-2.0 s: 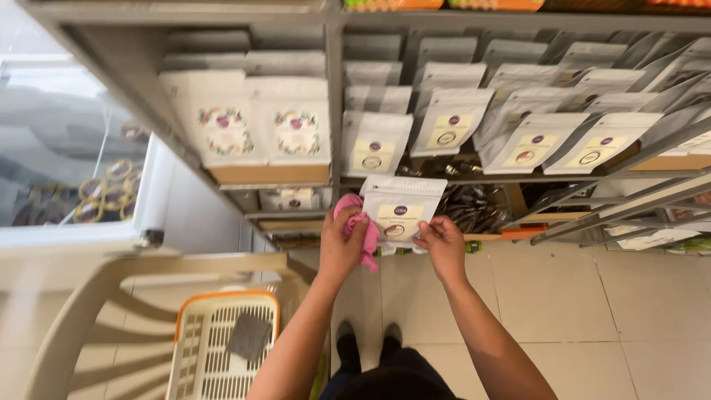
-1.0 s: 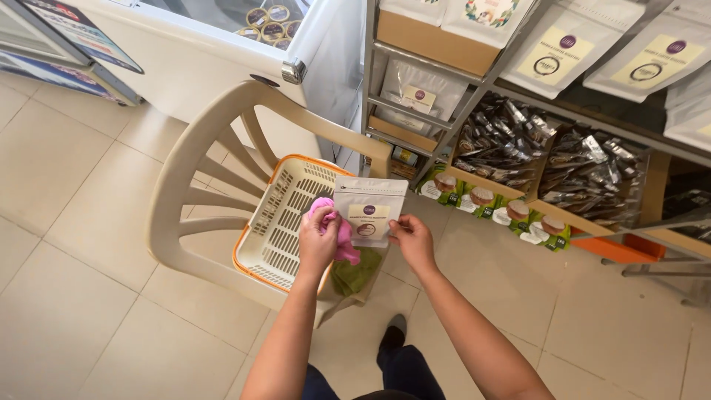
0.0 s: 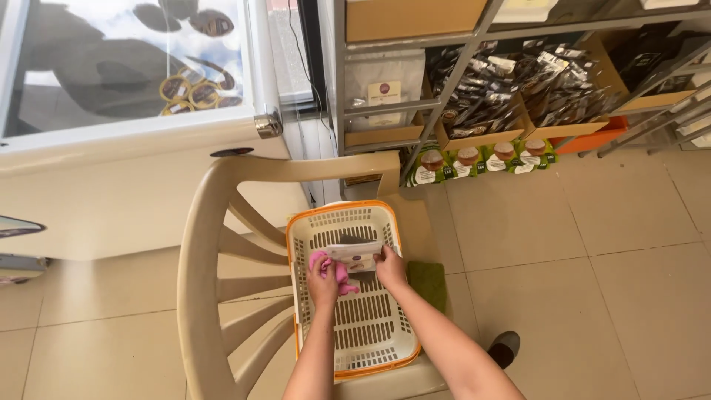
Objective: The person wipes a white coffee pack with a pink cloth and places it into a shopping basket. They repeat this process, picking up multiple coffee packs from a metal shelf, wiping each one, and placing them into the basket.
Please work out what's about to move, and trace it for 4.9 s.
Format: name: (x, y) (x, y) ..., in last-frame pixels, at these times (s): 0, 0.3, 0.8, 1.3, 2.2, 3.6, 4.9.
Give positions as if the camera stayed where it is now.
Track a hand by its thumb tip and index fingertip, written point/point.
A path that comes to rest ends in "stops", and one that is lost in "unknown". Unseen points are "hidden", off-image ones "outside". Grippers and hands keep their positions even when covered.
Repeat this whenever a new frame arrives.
white coffee pack with black ring emblem: (524, 9) (524, 9) (524, 9) (524, 9) (524, 9) outside (574, 7)
pink cloth: (333, 272) (345, 291) (546, 228) outside (569, 36) (604, 38) (615, 62)
left hand: (332, 262)/(327, 257) (341, 282)/(335, 274) (547, 223)/(536, 207) outside (594, 24)/(606, 15) outside (621, 37)/(590, 2)
right hand: (375, 254)/(378, 250) (384, 261)/(387, 254) (559, 247)/(533, 245) outside (568, 46)/(582, 18) outside (592, 69)/(589, 66)

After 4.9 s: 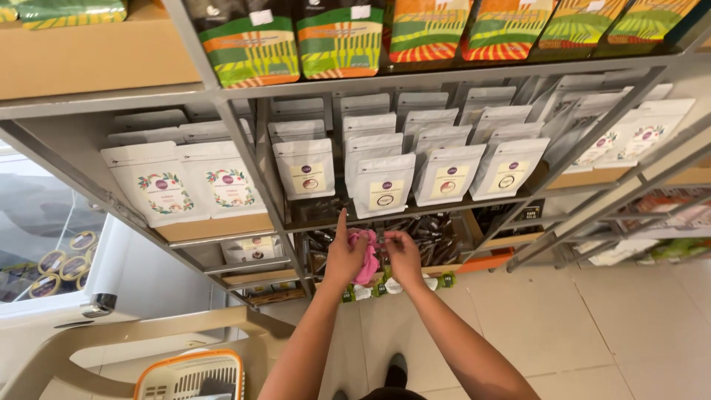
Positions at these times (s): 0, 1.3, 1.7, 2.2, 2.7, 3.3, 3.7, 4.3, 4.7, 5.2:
white coffee pack with brown emblem: outside outside outside outside outside outside outside (347, 379) (323, 257) (308, 198)
pink cloth: (364, 254) outside outside outside outside outside outside outside (285, 308) (282, 243)
left hand: (365, 237)/(341, 208) outside outside outside outside outside outside (297, 399)/(301, 388) (283, 273)/(284, 267) (272, 213)/(273, 211)
right hand: (387, 239)/(386, 236) outside outside outside outside outside outside (385, 381)/(385, 374) (355, 256)/(356, 253) (337, 196)/(338, 196)

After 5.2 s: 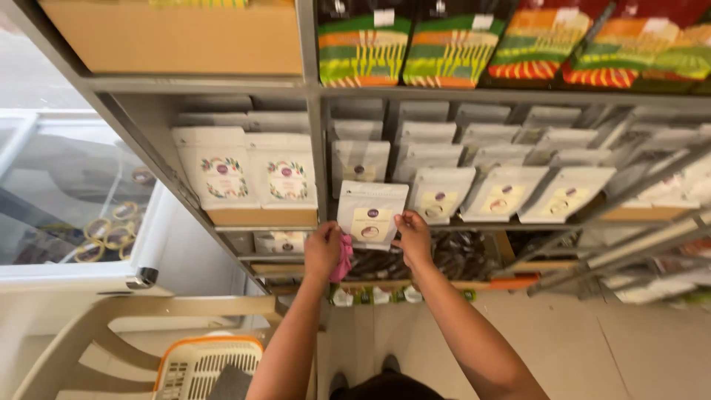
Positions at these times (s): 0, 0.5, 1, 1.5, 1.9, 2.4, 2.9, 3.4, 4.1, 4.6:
white coffee pack with brown emblem: (371, 216) (356, 204) stops
white coffee pack with black ring emblem: (437, 197) (437, 197) (437, 197) (437, 197) (432, 203) (425, 200) stops
pink cloth: (342, 258) (344, 255) (350, 262) (397, 269) (422, 265) (434, 260) (447, 260) (464, 266) (501, 304) (548, 287)
left hand: (336, 228)/(335, 225) (334, 232)/(325, 223) (344, 237)/(334, 221) (398, 242)/(396, 227) (427, 239)/(407, 215) (433, 235)/(407, 212) (444, 238)/(424, 217) (460, 250)/(449, 228) (516, 304)/(520, 276) (548, 283)/(544, 262)
right hand: (397, 215)/(396, 215) (381, 203)/(381, 202) (380, 206)/(380, 202) (443, 231)/(445, 224) (450, 225)/(461, 213) (439, 223)/(442, 210) (460, 233)/(459, 222) (472, 266)/(465, 253) (507, 288)/(502, 280) (551, 312)/(559, 270)

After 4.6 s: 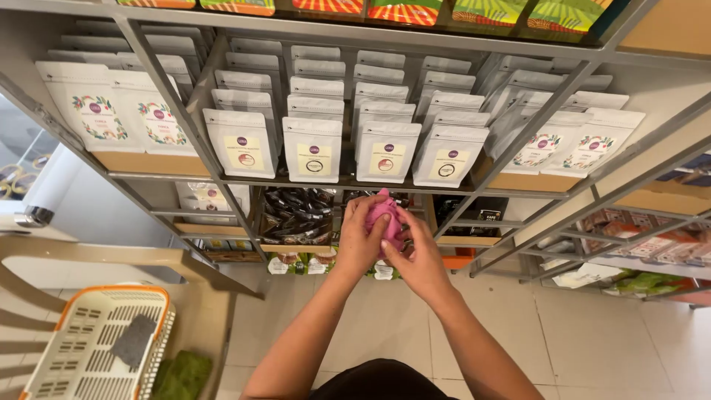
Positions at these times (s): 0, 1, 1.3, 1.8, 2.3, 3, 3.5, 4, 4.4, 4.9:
pink cloth: (384, 222) (342, 283) (262, 310) outside outside outside outside outside outside (147, 385)
left hand: (386, 218)/(383, 198) (362, 279)/(349, 260) (305, 289)/(291, 264) outside/(251, 386) outside outside outside outside outside (146, 384)/(166, 379)
right hand: (383, 246)/(398, 207) (363, 283)/(377, 251) (288, 332)/(297, 297) outside outside outside outside outside outside (186, 386)/(194, 372)

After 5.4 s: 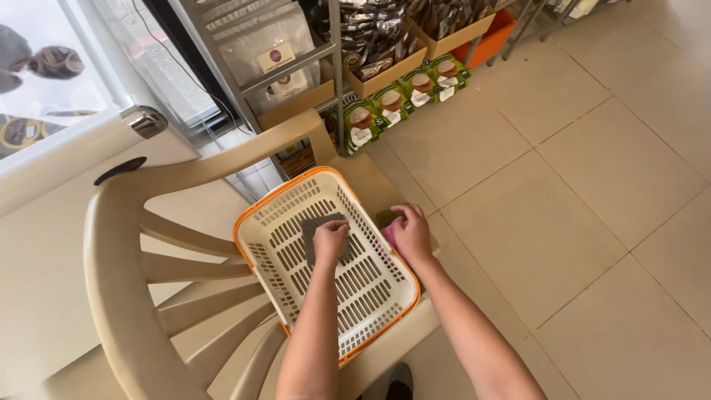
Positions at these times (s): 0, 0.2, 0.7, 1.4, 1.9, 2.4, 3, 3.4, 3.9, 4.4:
grey scouring pad: (322, 236) (329, 240) (327, 224) (381, 184) (361, 195) stops
left hand: (344, 226)/(344, 223) (331, 228)/(332, 226) (324, 241)/(323, 238) (387, 199)/(380, 193) (383, 211)/(382, 202) (435, 195)/(433, 192) (690, 62)/(679, 65) outside outside outside
right hand: (396, 221)/(392, 211) (353, 234)/(349, 228) (337, 240)/(335, 234) (398, 196)/(393, 188) (394, 224)/(392, 219) (430, 207)/(423, 197) (650, 121)/(624, 116) (699, 9)/(670, 11) outside outside

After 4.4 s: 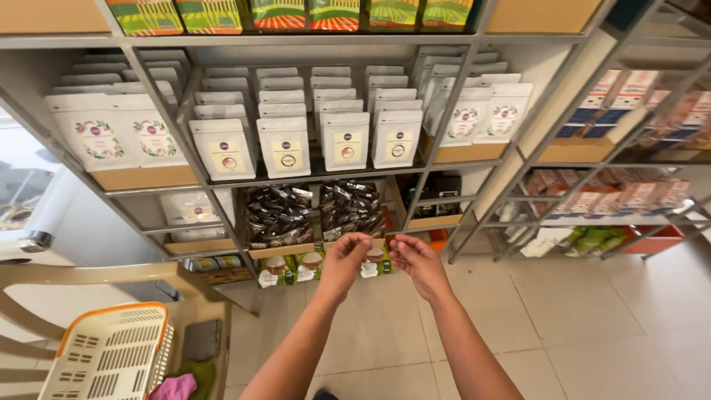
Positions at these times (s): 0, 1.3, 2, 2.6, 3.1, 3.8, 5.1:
white coffee pack with brown emblem: (345, 141) (345, 145) (347, 154) (365, 185) (409, 222) (407, 284) outside
left hand: (366, 243)/(370, 241) (334, 137)/(323, 128) (334, 140)/(334, 138) (348, 166)/(352, 162) (393, 210)/(396, 200) (387, 277)/(393, 266) outside
right hand: (403, 244)/(398, 238) (362, 141)/(369, 132) (361, 150)/(364, 145) (379, 177)/(382, 169) (433, 217)/(433, 205) (438, 284)/(439, 267) outside

